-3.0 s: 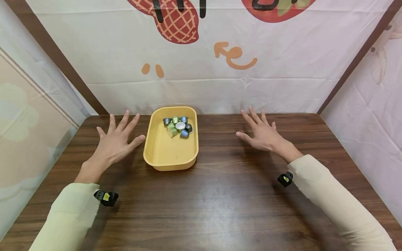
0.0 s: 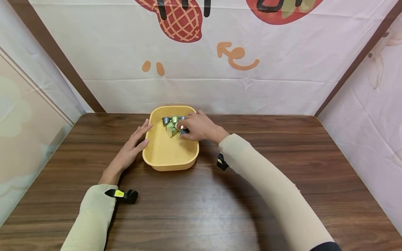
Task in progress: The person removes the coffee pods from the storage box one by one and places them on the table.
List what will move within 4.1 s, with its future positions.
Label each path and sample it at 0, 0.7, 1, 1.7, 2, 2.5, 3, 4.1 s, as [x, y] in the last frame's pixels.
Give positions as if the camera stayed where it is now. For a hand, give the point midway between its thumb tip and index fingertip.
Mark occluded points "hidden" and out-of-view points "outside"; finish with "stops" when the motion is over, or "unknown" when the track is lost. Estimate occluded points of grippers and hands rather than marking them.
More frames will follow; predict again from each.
blue coffee pod: [184, 132] [181, 139] [181, 139] [182, 139] [181, 132] [186, 123] [200, 118] [213, 126]
right hand: [171, 134] [173, 141] [174, 141] [173, 142] [171, 138] [175, 124] [189, 119] [203, 125]

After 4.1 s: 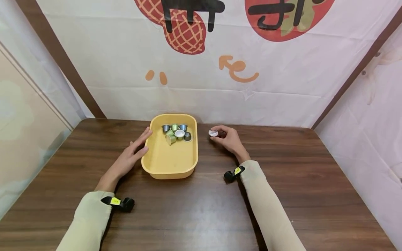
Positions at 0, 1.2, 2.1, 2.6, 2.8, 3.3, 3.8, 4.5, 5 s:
right hand: [203, 133] [202, 135] [206, 128] [201, 120] [194, 121] [172, 133] [163, 139] [162, 143] [159, 146]

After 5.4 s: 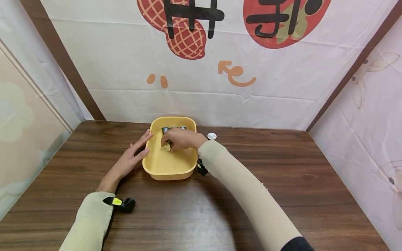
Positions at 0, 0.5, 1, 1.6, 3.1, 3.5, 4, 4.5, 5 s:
green coffee pod: [168, 146] [168, 147] [168, 146] [170, 137] [209, 128] [220, 128] [225, 133] [223, 138] [222, 137]
right hand: [159, 149] [159, 149] [158, 148] [159, 139] [198, 129] [209, 128] [213, 132] [212, 137] [211, 137]

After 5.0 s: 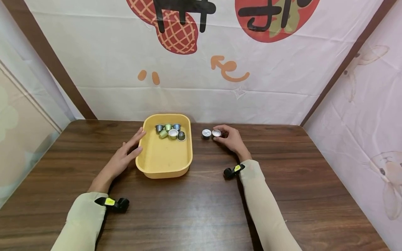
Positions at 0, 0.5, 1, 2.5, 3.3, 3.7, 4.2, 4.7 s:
right hand: [205, 134] [206, 133] [209, 133] [167, 133] [166, 136] [165, 136] [162, 138] [159, 138]

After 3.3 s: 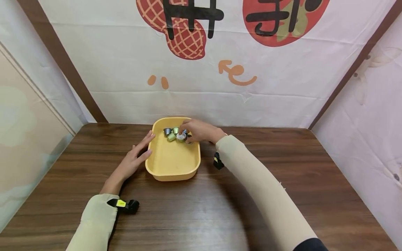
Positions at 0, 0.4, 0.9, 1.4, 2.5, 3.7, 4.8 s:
green coffee pod with silver lid: [181, 137] [181, 137] [179, 137] [177, 137] [198, 124] [229, 130] [234, 137]
right hand: [174, 139] [173, 139] [170, 141] [168, 141] [186, 124] [217, 130] [223, 137]

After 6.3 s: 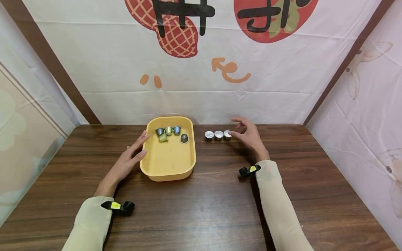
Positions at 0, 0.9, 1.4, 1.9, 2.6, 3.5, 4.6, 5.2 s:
right hand: [222, 126] [204, 125] [189, 126] [175, 132] [171, 140] [167, 143] [166, 140] [170, 137]

